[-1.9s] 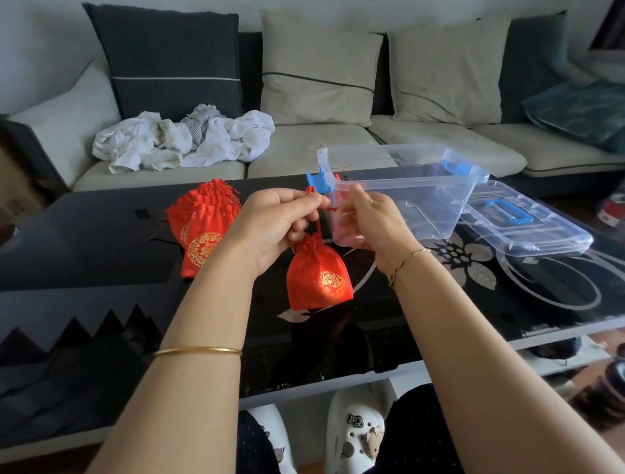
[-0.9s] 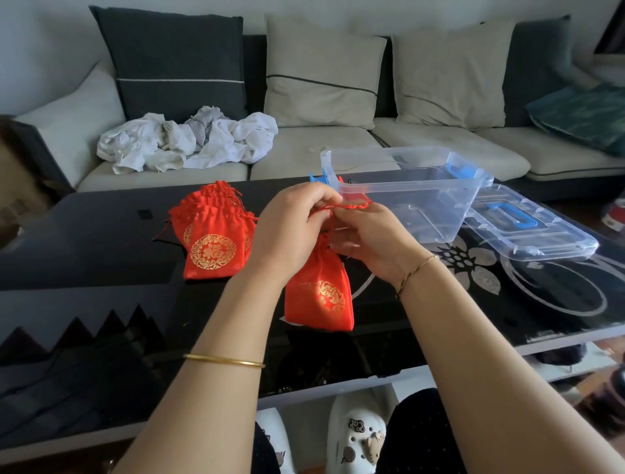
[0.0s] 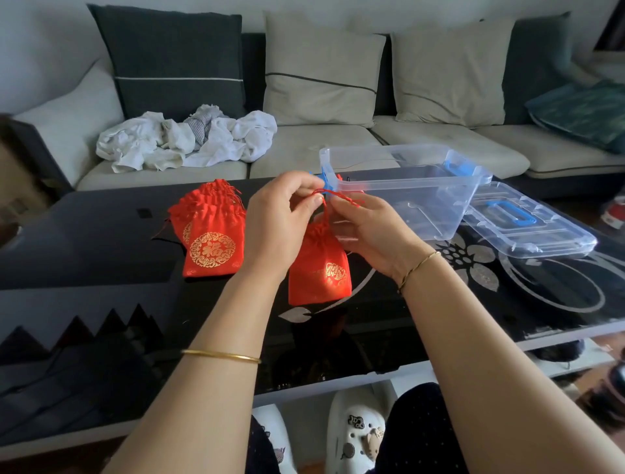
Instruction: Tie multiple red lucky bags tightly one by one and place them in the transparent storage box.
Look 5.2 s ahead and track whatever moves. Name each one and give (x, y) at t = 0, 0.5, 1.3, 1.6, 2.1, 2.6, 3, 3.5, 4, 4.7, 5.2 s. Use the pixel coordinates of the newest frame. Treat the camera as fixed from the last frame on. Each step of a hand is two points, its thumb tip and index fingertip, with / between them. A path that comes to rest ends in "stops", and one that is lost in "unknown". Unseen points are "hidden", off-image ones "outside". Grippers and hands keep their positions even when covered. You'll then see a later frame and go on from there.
red drawstring bag with gold emblem: (320, 268) (308, 255) (344, 278) (327, 269) (322, 269) (314, 260) (322, 263) (327, 259) (326, 249) (369, 152) (355, 203)
left hand: (316, 194)/(320, 179) (270, 207)/(280, 215) (324, 219)/(326, 228) (309, 215)/(313, 220) (299, 218)/(304, 222) (292, 200)/(290, 187) (316, 213)/(318, 207) (306, 207)/(308, 211) (289, 196)/(295, 202) (300, 175)/(306, 174) (255, 210)/(259, 203)
right hand: (328, 198)/(316, 206) (356, 200)/(358, 211) (336, 192)/(324, 214) (315, 228)/(317, 222) (311, 224)/(305, 221) (315, 220)/(314, 225) (324, 215)/(324, 218) (329, 220)/(325, 224) (319, 235)/(334, 212) (377, 127)/(378, 128) (354, 147)/(353, 154)

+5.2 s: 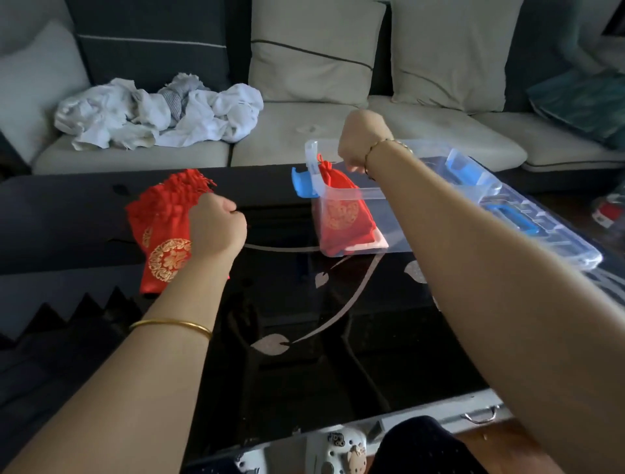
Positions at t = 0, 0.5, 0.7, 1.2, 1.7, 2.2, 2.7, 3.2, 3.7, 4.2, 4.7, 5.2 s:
red drawstring bag with gold emblem: (172, 249) (172, 249) (183, 250) (255, 263) (298, 283) (294, 284) (296, 280) (299, 284) (291, 295) (292, 318) (296, 311) (288, 301)
left hand: (225, 215)/(231, 206) (161, 276)/(144, 276) (153, 271)/(137, 273) (232, 216)/(235, 218) (288, 247)/(288, 242) (266, 254)/(271, 236) (224, 225)/(247, 232) (218, 236)/(231, 260) (212, 186)/(232, 213) (326, 237)/(329, 241) (323, 232)/(328, 240) (299, 226)/(301, 227)
right hand: (345, 144)/(343, 153) (200, 269)/(211, 272) (206, 263)/(214, 251) (294, 279)/(287, 265) (335, 263)/(329, 254) (348, 248)/(339, 256) (357, 237)/(352, 245) (362, 231)/(358, 244) (387, 215)/(384, 225) (320, 183)/(312, 224) (328, 206)/(310, 230) (312, 248)/(318, 269)

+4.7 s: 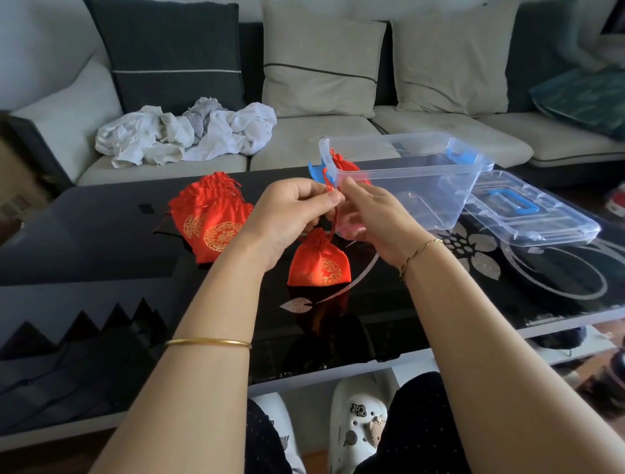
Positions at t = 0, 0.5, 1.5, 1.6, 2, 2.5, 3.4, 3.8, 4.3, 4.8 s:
red drawstring bag with gold emblem: (319, 262) (313, 253) (316, 274) (320, 275) (319, 260) (318, 255) (303, 262) (307, 267) (323, 276) (311, 263)
left hand: (339, 196)/(344, 200) (319, 195)/(321, 194) (324, 190)/(329, 166) (322, 191)/(327, 173) (310, 193)/(315, 185) (279, 190)/(291, 197) (316, 200)/(321, 208) (327, 206)/(329, 217) (308, 199)/(316, 205) (291, 193)/(286, 185)
right hand: (342, 179)/(328, 201) (330, 213)/(336, 227) (318, 213)/(313, 216) (326, 202)/(318, 205) (337, 192)/(336, 216) (355, 188)/(352, 201) (359, 160)/(346, 179) (344, 181)/(328, 198) (318, 218)/(319, 210) (320, 209)/(316, 215)

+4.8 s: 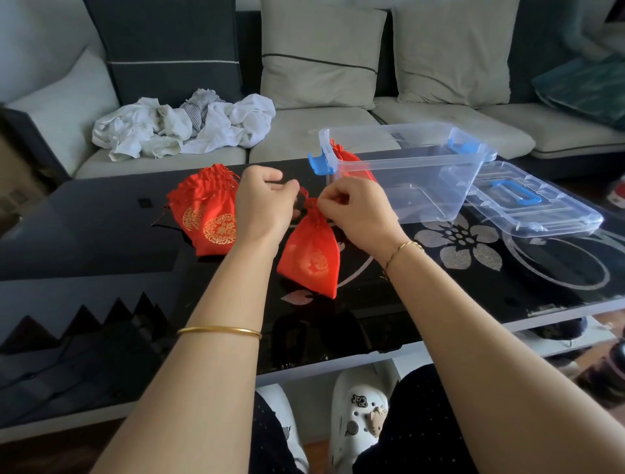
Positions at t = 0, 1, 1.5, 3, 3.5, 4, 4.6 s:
red drawstring bag with gold emblem: (312, 254) (318, 253) (356, 229) (359, 187) (355, 179) stops
red drawstring bag with gold emblem: (219, 220) (219, 220) (219, 220) (219, 220) (231, 224) (274, 220) (315, 239)
left hand: (292, 183)/(287, 176) (300, 190)/(307, 197) (309, 170)/(318, 175) (270, 168)/(274, 162) (216, 223)/(192, 222) (257, 191)/(259, 202) (279, 192)/(290, 204)
right hand: (321, 200)/(317, 205) (354, 196)/(351, 203) (357, 211)/(359, 205) (352, 151)/(344, 154) (256, 223)/(254, 221) (286, 222)/(284, 211) (356, 201)/(349, 212)

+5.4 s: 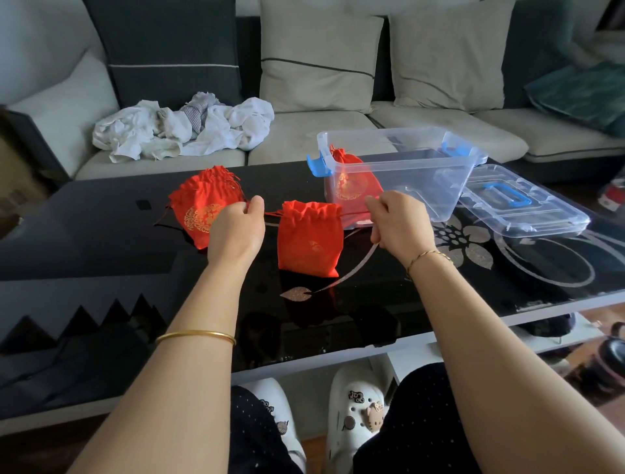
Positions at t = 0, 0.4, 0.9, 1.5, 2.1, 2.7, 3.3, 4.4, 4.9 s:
red drawstring bag with gold emblem: (310, 239) (311, 238) (314, 258) (319, 268) (317, 256) (317, 258) stops
left hand: (252, 194)/(256, 227) (224, 208)/(227, 218) (336, 196)/(338, 196) (331, 196)/(340, 200) (317, 202)/(324, 191) (308, 188)/(318, 169) (308, 183)/(319, 180) (329, 200)/(331, 208) (315, 195)/(325, 207)
right hand: (368, 192)/(371, 220) (392, 191)/(396, 200) (356, 144)/(352, 176) (337, 177)/(330, 207) (348, 185)/(331, 193) (314, 203)/(302, 210) (348, 176)/(349, 204) (351, 164)/(341, 180) (334, 194)/(325, 199)

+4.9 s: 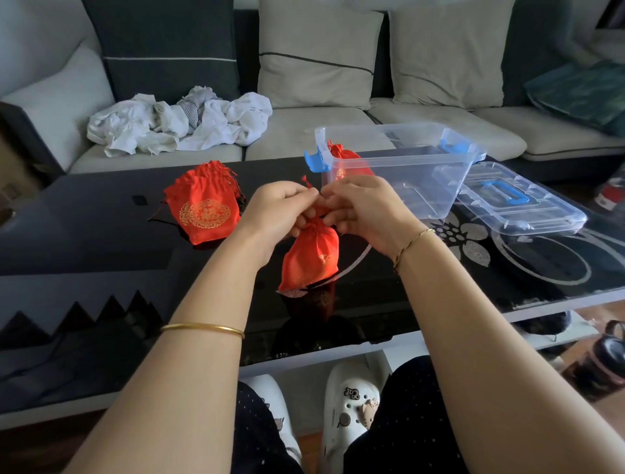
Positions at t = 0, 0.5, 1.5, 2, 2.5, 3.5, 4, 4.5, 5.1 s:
red drawstring bag with gold emblem: (311, 257) (305, 254) (323, 245) (323, 243) (382, 150) (356, 180) (353, 173) stops
red drawstring bag with gold emblem: (208, 205) (208, 205) (208, 205) (208, 205) (208, 205) (208, 205) (208, 205) (208, 205) (217, 218)
left hand: (312, 190)/(322, 203) (304, 191)/(314, 198) (308, 194)/(309, 198) (305, 194)/(315, 202) (339, 123)/(341, 118) (320, 130)/(324, 123) (318, 133)/(321, 126) (247, 168)/(249, 160) (210, 178)/(190, 175)
right hand: (331, 189)/(323, 194) (310, 205)/(310, 198) (334, 206)/(333, 210) (328, 225)/(340, 214) (379, 138)/(385, 147) (357, 161)/(362, 161) (364, 155)/(370, 145) (286, 152)/(282, 152) (203, 204)/(215, 180)

